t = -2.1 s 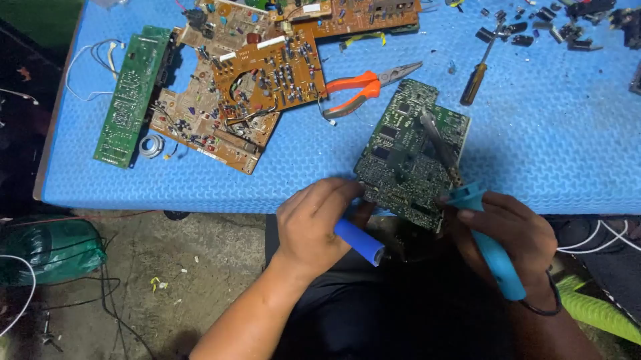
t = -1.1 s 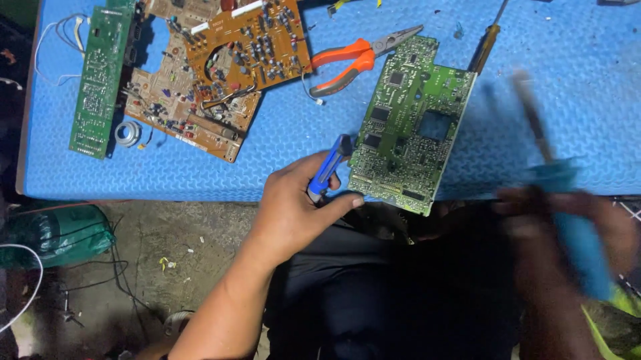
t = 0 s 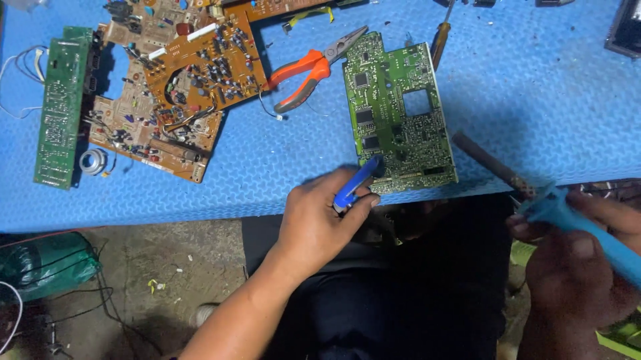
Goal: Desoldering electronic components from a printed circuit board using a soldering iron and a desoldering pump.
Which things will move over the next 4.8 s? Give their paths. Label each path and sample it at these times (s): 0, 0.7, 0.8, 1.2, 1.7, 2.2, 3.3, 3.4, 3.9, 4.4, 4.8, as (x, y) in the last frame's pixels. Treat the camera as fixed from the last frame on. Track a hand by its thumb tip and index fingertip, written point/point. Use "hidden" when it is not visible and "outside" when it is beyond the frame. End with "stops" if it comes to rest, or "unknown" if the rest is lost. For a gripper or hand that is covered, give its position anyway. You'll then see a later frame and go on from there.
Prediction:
soldering iron with light blue handle: (549, 207) (530, 257) (529, 261) (532, 260) (518, 256) (504, 254) (466, 240) (465, 241) (459, 240) stops
blue and silver desoldering pump: (347, 196) (293, 140) (289, 138) (288, 145) (290, 148) (291, 150) (274, 103) (266, 104) (283, 111) (322, 96) (346, 90)
left hand: (375, 198)/(366, 190) (303, 131)/(314, 106) (299, 134)/(310, 107) (297, 146)/(308, 110) (298, 151)/(312, 116) (301, 153)/(314, 116) (269, 93)/(301, 60) (228, 57)/(295, 87) (208, 40)/(290, 120) (300, 54)/(328, 47) (363, 89)/(345, 30)
right hand: (582, 235)/(575, 199) (556, 290)/(553, 253) (558, 295)/(556, 260) (562, 294)/(567, 263) (539, 287)/(552, 257) (519, 287)/(530, 251) (476, 267)/(478, 234) (471, 268)/(475, 233) (466, 273)/(467, 235) (467, 275)/(466, 233) (473, 273)/(469, 231)

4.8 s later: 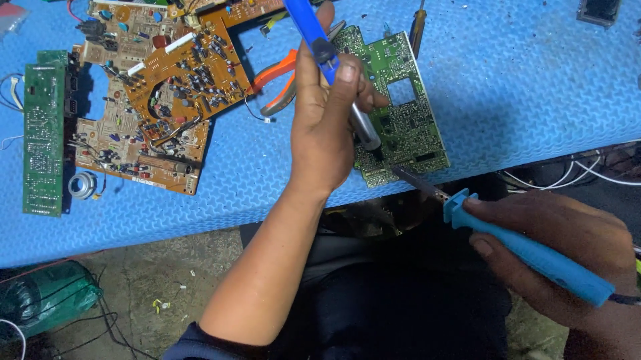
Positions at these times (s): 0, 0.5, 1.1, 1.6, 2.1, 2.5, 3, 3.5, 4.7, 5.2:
soldering iron with light blue handle: (463, 212) (463, 213) (463, 214) (465, 214) (495, 217) (480, 212) (474, 216) (470, 215) (464, 213) (464, 212)
blue and silver desoldering pump: (334, 75) (350, 85) (369, 87) (406, 107) (321, 91) (330, 120) (327, 121) (327, 120) (326, 121) (278, 101)
left hand: (351, 70)/(326, 15) (368, 82)/(345, 25) (391, 89)/(370, 25) (428, 118)/(431, 60) (336, 73)/(320, 17) (350, 114)/(355, 81) (346, 113)/(353, 81) (346, 112)/(355, 87) (348, 112)/(353, 81) (232, 42)/(314, 84)
right hand: (480, 243)/(471, 202) (484, 246)/(469, 204) (479, 243)/(472, 206) (478, 243)/(474, 208) (522, 232)/(518, 204) (502, 220)/(501, 200) (496, 232)/(490, 205) (487, 236)/(484, 211) (487, 244)/(471, 203) (490, 243)/(473, 200)

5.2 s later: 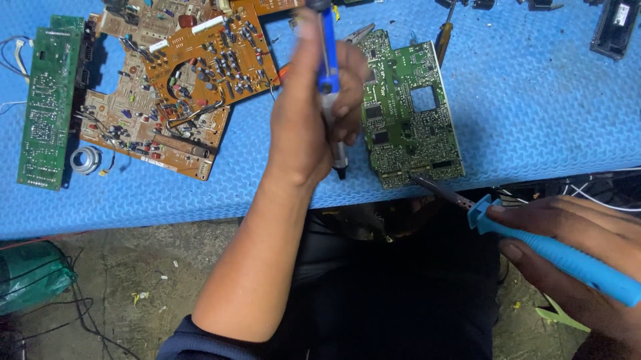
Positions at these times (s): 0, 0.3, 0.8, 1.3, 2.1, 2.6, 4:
soldering iron with light blue handle: (486, 217) (487, 215) (483, 216) (487, 216) (484, 218) (579, 183) hidden
blue and silver desoldering pump: (330, 88) (331, 86) (359, 78) (384, 89) (425, 124) (328, 99) (355, 160)
left hand: (300, 22)/(364, 76) (304, 20)/(354, 70) (381, 69)/(355, 11) (406, 84)/(381, 25) (444, 132)/(447, 78) (367, 110)/(355, 61) (381, 200)/(363, 139)
right hand: (510, 248)/(495, 206) (510, 249)/(496, 204) (509, 259)/(498, 210) (504, 249)/(492, 208) (506, 258)/(493, 210) (596, 220)/(600, 182) unknown

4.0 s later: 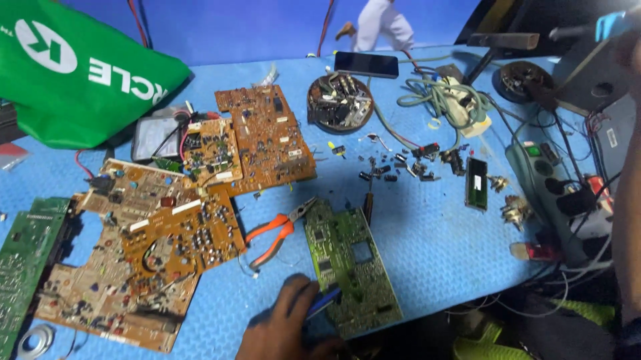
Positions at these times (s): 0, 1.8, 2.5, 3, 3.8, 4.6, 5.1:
green circuit board with square cutout: (349, 265) (346, 268) (368, 248) (365, 212) (309, 238) (305, 237) (335, 235)
blue and silver desoldering pump: (312, 310) (305, 310) (269, 293) (262, 288) stops
left hand: (340, 349)/(318, 287) (333, 344)/(311, 289) (292, 284)/(298, 278) (341, 300)/(329, 281) (329, 270)/(312, 250) (339, 274)/(333, 251) (339, 266)/(331, 243)

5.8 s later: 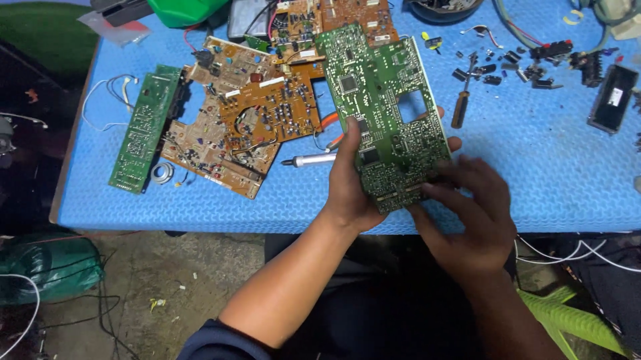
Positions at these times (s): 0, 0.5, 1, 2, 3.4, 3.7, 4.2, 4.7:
green circuit board with square cutout: (386, 115) (407, 106) (372, 141) (416, 123) (424, 112) stops
screwdriver with amber handle: (464, 95) (464, 95) (464, 95) (495, 134) (479, 180) (482, 189) (477, 190) (471, 188)
left hand: (349, 119)/(436, 122) (382, 129)/(402, 125) (371, 178)/(371, 160) (468, 175)/(447, 152) (412, 173)/(439, 151) (413, 176)/(443, 156) (431, 182)/(441, 169) (434, 180)/(437, 165)
right hand: (411, 199)/(428, 185) (431, 181)/(435, 163) (468, 138)/(476, 123) (477, 136)/(464, 130) (476, 185)/(461, 169) (473, 191)/(463, 176) (465, 191)/(450, 176) (462, 192)/(446, 174)

